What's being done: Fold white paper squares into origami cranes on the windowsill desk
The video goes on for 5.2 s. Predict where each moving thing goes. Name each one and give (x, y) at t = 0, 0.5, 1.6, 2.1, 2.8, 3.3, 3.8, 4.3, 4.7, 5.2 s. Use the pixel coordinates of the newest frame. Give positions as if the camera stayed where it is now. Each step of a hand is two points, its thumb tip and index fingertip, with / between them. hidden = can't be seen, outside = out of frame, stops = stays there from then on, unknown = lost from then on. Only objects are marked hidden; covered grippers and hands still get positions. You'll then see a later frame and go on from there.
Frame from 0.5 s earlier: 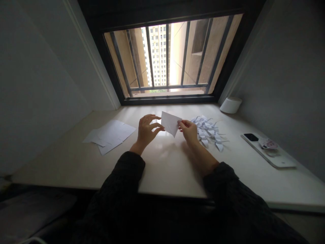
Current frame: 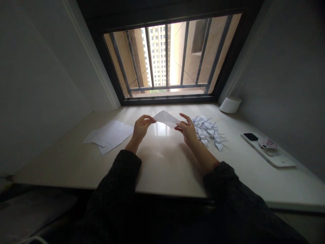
white creased paper square: (166, 119) (163, 120) (164, 128) (167, 126) (163, 129) (170, 131) (169, 132) (167, 131) (167, 131) (169, 129)
left hand: (154, 120)/(153, 120) (153, 119)/(150, 121) (159, 124)/(154, 118) (160, 126)/(158, 120) (158, 127)/(157, 125) (169, 132)/(169, 131) (167, 127)/(167, 127) (165, 125)/(165, 125) (165, 125)/(165, 125) (164, 124)/(163, 121)
right hand: (178, 124)/(179, 115) (174, 122)/(172, 124) (174, 123)/(173, 120) (176, 123)/(175, 120) (170, 127)/(171, 125) (168, 126)/(169, 124) (170, 124)/(171, 123) (169, 125)/(170, 121) stops

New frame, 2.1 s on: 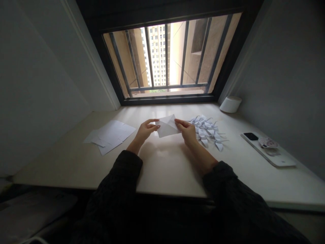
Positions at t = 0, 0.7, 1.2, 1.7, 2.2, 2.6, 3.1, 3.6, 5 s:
white creased paper square: (167, 126) (164, 129) (170, 131) (169, 132) (167, 131) (167, 131) (169, 129) (169, 129) (168, 120)
left hand: (161, 126)/(158, 120) (159, 127)/(157, 125) (169, 132)/(169, 131) (168, 127)/(168, 127) (165, 125)/(165, 125) (165, 125)/(165, 125) (164, 124)/(163, 121) (165, 125)/(164, 119) (164, 125)/(163, 125)
right hand: (176, 123)/(175, 120) (171, 127)/(171, 125) (169, 126)/(169, 123) (171, 124)/(171, 123) (170, 125)/(170, 121) (170, 124)/(170, 121) (171, 125)/(170, 120) (171, 125)/(170, 120) (170, 125)/(177, 115)

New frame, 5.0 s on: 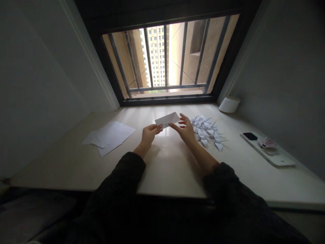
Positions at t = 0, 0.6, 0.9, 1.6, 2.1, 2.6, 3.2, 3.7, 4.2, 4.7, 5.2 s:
white creased paper square: (167, 120) (168, 119) (169, 120) (167, 119) (160, 122) (164, 118) (162, 118) (160, 121) (159, 122) (161, 123) (162, 125)
left hand: (163, 126)/(162, 126) (164, 126)/(164, 126) (164, 126)/(164, 126) (163, 124)/(161, 125) (153, 121)/(153, 123) (163, 126)/(164, 125) (160, 125)/(160, 125) (150, 120)/(149, 121) (148, 122)/(147, 124) (145, 117)/(146, 117) (160, 124)/(159, 120)
right hand: (170, 125)/(177, 115) (167, 127)/(167, 127) (166, 128)/(166, 128) (176, 121)/(177, 123) (168, 128)/(170, 132) (168, 127)/(169, 131) (164, 129)/(166, 134) (163, 131)/(165, 136) (163, 131)/(165, 136) (167, 128)/(170, 134) (167, 127)/(170, 131)

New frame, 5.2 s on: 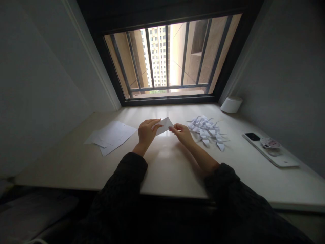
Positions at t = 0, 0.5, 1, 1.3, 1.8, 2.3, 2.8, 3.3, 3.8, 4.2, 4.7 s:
white creased paper square: (164, 125) (165, 125) (161, 125) (163, 126) (165, 125) (166, 127) (167, 128) (172, 131) (170, 132) (167, 127) (169, 127)
left hand: (162, 125)/(161, 120) (162, 123)/(161, 124) (161, 123)/(162, 124) (162, 124)/(163, 125) (157, 121)/(154, 117) (161, 128)/(159, 121) (163, 130)/(160, 128) (171, 136)/(170, 133) (170, 129)/(169, 130) (168, 128)/(167, 127) (166, 125)/(166, 125)
right hand: (169, 127)/(171, 131) (173, 123)/(172, 128) (170, 126)/(169, 121) (169, 127)/(168, 122) (175, 125)/(177, 120) (170, 129)/(172, 121) (171, 127)/(173, 126) (169, 127)/(171, 122) (169, 127)/(172, 118) (172, 125)/(171, 121) (172, 126)/(169, 121)

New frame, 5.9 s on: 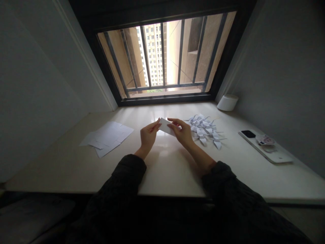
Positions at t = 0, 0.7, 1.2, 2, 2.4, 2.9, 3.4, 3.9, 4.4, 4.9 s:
white creased paper square: (167, 126) (170, 130) (167, 119) (168, 121) (166, 120) (164, 120) (162, 123) (164, 120) (161, 123) (161, 124)
left hand: (161, 125)/(159, 119) (165, 130)/(162, 131) (162, 125)/(160, 125) (163, 125)/(161, 126) (161, 123)/(160, 125) (159, 122)/(157, 124) (156, 123)/(155, 125) (163, 126)/(162, 128) (154, 121)/(154, 122) (145, 117)/(146, 118)
right hand: (170, 124)/(168, 120) (170, 127)/(170, 120) (168, 124)/(168, 126) (168, 124)/(168, 129) (170, 122)/(171, 127) (174, 118)/(171, 125) (167, 128)/(168, 131) (164, 127)/(165, 134) (160, 131)/(161, 135) (161, 132)/(162, 136)

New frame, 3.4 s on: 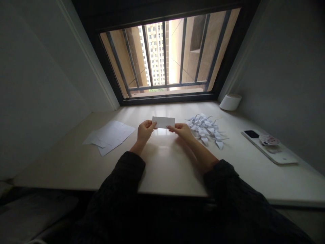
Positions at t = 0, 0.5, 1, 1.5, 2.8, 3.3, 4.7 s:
white creased paper square: (164, 123) (165, 119) (162, 122) (162, 123) (161, 122) (165, 122) (170, 126)
left hand: (158, 122)/(156, 124) (164, 125)/(163, 127) (155, 120)/(155, 121) (147, 117)/(148, 118) (150, 118)/(151, 120) (156, 122)/(155, 126) (162, 123)/(163, 127)
right hand: (168, 127)/(169, 131) (165, 127)/(166, 133) (161, 131)/(162, 135) (162, 131)/(163, 135) (164, 128)/(166, 134) (175, 121)/(174, 122) (174, 120)/(174, 123)

